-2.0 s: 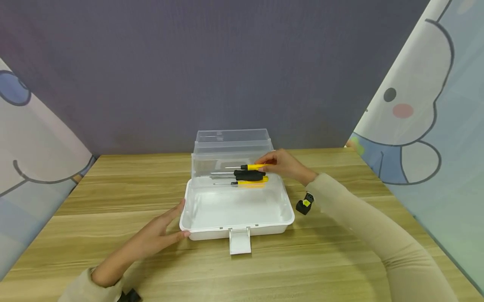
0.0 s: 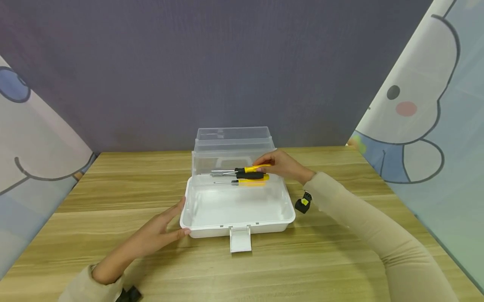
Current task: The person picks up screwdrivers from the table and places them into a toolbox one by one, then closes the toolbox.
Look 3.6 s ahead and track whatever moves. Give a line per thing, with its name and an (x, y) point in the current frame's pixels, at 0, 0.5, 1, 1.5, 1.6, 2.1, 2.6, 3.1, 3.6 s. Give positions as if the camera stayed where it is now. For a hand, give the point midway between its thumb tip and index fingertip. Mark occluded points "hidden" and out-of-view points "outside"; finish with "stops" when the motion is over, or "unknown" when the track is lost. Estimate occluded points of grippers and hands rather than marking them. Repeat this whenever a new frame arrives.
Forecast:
left hand: (183, 216) (183, 216) (177, 210) (172, 192) (173, 188) (179, 182) (183, 183) stops
right hand: (256, 170) (260, 165) (278, 160) (286, 162) (286, 163) (283, 170) (281, 172) stops

